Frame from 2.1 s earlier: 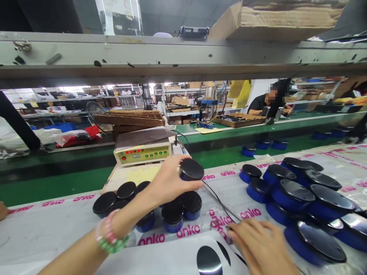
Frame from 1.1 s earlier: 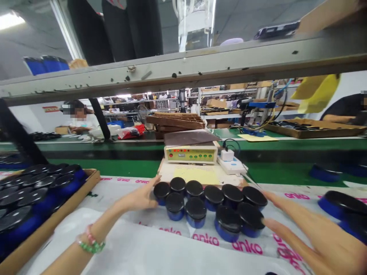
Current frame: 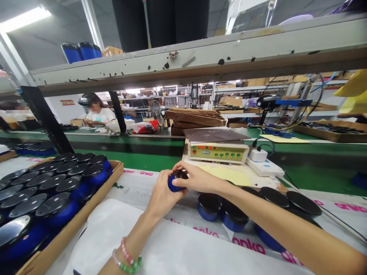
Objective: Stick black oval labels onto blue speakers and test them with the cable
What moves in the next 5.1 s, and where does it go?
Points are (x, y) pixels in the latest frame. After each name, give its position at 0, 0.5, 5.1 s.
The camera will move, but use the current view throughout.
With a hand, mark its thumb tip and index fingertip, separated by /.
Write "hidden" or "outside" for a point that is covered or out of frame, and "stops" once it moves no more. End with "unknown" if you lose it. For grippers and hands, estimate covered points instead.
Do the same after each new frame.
blue speaker with black top: (174, 183) hidden (144, 179)
blue speaker with black top: (183, 176) (195, 184) (158, 180)
left hand: (182, 186)/(174, 172) (155, 178)/(150, 165) unknown
right hand: (175, 180)/(175, 170) (192, 189)/(189, 183) unknown

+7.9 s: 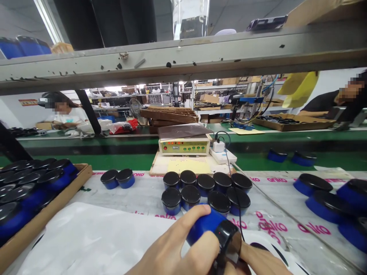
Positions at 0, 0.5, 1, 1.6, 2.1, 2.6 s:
blue speaker with black top: (171, 181) (171, 181) (169, 181) (166, 180) (160, 167) (105, 188)
blue speaker with black top: (188, 180) (188, 180) (185, 180) (181, 181) (152, 189) (152, 189)
blue speaker with black top: hidden (228, 189) (268, 206) stops
black test cable: hidden hidden (269, 167) (179, 175) (160, 155) (156, 166)

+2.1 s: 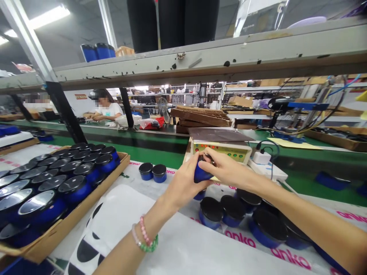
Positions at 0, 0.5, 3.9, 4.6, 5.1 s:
blue speaker with black top: (273, 202) (273, 202) (273, 202) (241, 195) (236, 193)
blue speaker with black top: (201, 170) (145, 179) (147, 183) stops
blue speaker with black top: (232, 211) (232, 211) (232, 211) (241, 218) (247, 218)
blue speaker with black top: hidden hidden (341, 248) (320, 242) (311, 232)
blue speaker with black top: outside outside outside (309, 210) (295, 202)
black test cable: (208, 159) (196, 168) (328, 220) (314, 218) (297, 200)
left hand: (210, 182)/(200, 151) (154, 184)/(146, 170) unknown
right hand: (201, 162)/(210, 164) (186, 182)/(192, 174) (311, 215)/(326, 225) (293, 212)/(309, 222) (284, 194)/(296, 203)

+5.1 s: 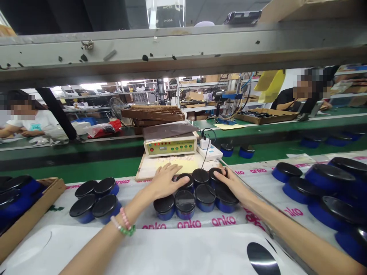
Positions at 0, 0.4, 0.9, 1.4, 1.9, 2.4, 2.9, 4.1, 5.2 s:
blue speaker with black top: (247, 152) (247, 152) (243, 149) (208, 162) hidden hidden (198, 230) (238, 179) hidden
blue speaker with black top: (227, 150) (227, 150) (227, 150) (227, 150) (227, 150) (227, 150) (227, 150) (228, 153) (175, 173)
black test cable: (224, 173) (221, 171) (233, 135) (233, 159) (214, 203) (215, 209) (228, 202) (236, 144) (199, 174)
left hand: (187, 179)/(182, 169) (193, 179)/(183, 175) (214, 211)/(204, 183) (205, 155)/(208, 152) (182, 190)/(189, 182) (211, 234)/(191, 186) (208, 239)/(229, 251) (242, 182)/(235, 158) (163, 155)/(182, 157)
right hand: (215, 171)/(224, 175) (210, 174)/(215, 174) (227, 131)/(229, 129) (216, 169)/(219, 154) (223, 210)/(216, 217) (218, 214)/(210, 221) (226, 234)/(210, 224) (230, 145)/(233, 143) (204, 176)/(205, 186)

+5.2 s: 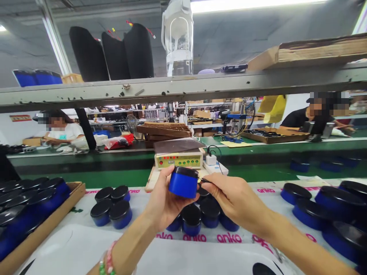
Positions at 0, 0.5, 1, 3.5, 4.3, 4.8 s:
blue speaker with black top: (187, 194) (187, 194) (187, 194) (187, 194) (185, 189) (184, 185)
blue speaker with black top: (183, 183) (189, 195) (208, 218) (235, 213) stops
black test cable: (202, 182) (208, 191) (225, 202) (213, 184) (172, 186) (183, 179)
left hand: (174, 166)/(190, 169) (201, 195)/(191, 177) (223, 233)/(221, 199) (163, 221)/(168, 205) (159, 203)/(160, 201) (176, 202)/(171, 182)
right hand: (206, 183)/(207, 193) (215, 198)/(211, 207) (226, 218)/(218, 224) (207, 187)/(217, 190) (174, 198)/(172, 190) (186, 190)/(187, 184)

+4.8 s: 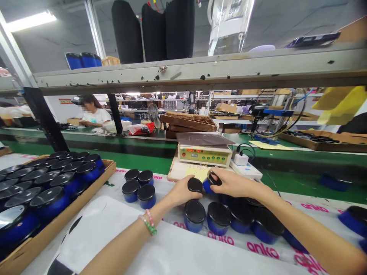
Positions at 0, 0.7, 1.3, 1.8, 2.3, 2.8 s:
blue speaker with black top: (213, 182) (196, 178) (195, 187) stops
blue speaker with black top: (195, 187) (190, 187) (159, 183) stops
blue speaker with black top: (194, 215) (194, 215) (194, 215) (196, 208) (191, 208) (196, 213)
blue speaker with black top: (218, 218) (218, 218) (216, 216) (220, 213) (217, 197) (213, 204)
black test cable: (213, 176) (198, 173) (213, 207) (222, 206) (229, 194) (238, 197)
left hand: (202, 197)/(195, 176) (198, 193)/(191, 162) (199, 239)/(196, 195) (203, 223)/(196, 192) (197, 218)/(193, 196) (223, 224)/(213, 185)
right hand: (215, 187)/(216, 181) (193, 175)/(195, 172) (217, 226)/(219, 220) (227, 222)/(224, 217) (222, 207)/(216, 189) (222, 203)/(216, 189)

